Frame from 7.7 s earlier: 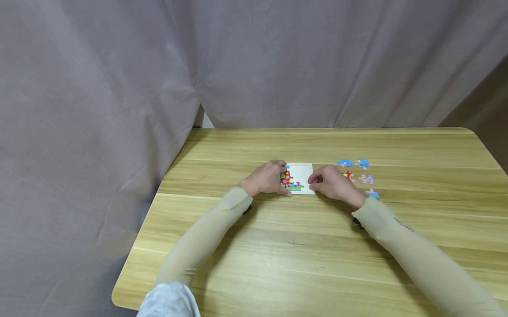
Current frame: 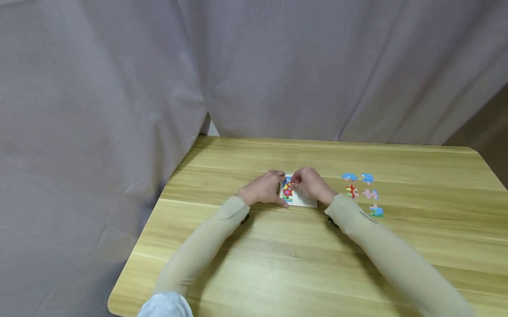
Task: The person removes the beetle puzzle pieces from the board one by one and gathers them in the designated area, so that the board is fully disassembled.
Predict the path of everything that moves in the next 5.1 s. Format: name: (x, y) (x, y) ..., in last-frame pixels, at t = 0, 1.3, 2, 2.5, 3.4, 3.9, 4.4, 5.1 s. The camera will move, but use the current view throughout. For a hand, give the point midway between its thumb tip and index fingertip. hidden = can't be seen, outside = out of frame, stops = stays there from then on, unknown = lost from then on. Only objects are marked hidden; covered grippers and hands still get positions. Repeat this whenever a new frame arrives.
blue and red corner puzzle piece: (288, 180) (288, 180) (288, 181) (287, 180) (288, 180) (293, 178) (311, 177) (330, 176)
right hand: (301, 185) (300, 185) (300, 185) (301, 183) (303, 180) (305, 178) (321, 175) (339, 175)

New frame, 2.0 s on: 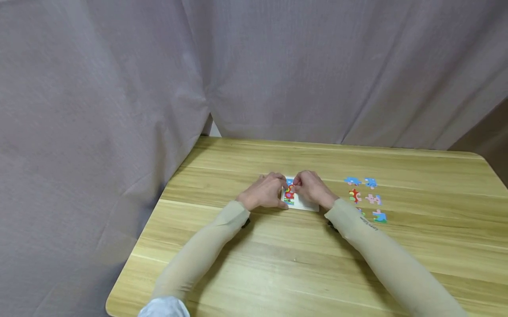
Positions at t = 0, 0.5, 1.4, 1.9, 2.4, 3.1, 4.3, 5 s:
blue and red corner puzzle piece: (290, 183) (289, 183) (290, 182) (295, 181) (313, 180) (332, 179) stops
right hand: (302, 188) (303, 186) (305, 183) (308, 180) (324, 178) (342, 178) (344, 178) (322, 183)

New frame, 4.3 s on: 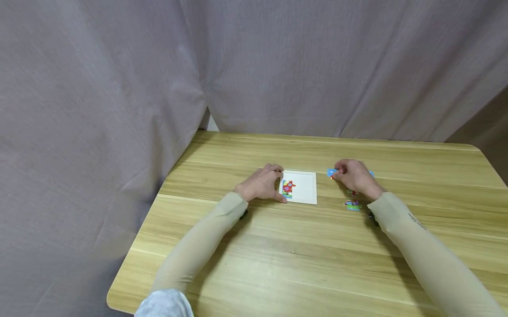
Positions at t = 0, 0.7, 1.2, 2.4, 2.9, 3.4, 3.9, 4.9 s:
red spotted puzzle piece: (288, 185) (288, 185) (288, 185) (288, 185) (288, 184) (288, 184) (289, 184) (309, 180)
right hand: (341, 172) (319, 177) (307, 184) (303, 185) (302, 185) (304, 185) (303, 184) (322, 183)

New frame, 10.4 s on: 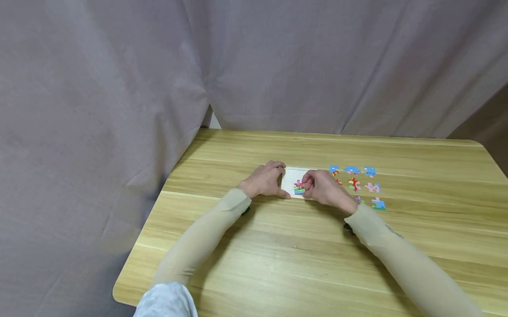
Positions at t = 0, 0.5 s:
pink and green corner puzzle piece: (299, 188) (316, 190)
right hand: (312, 191) (328, 194)

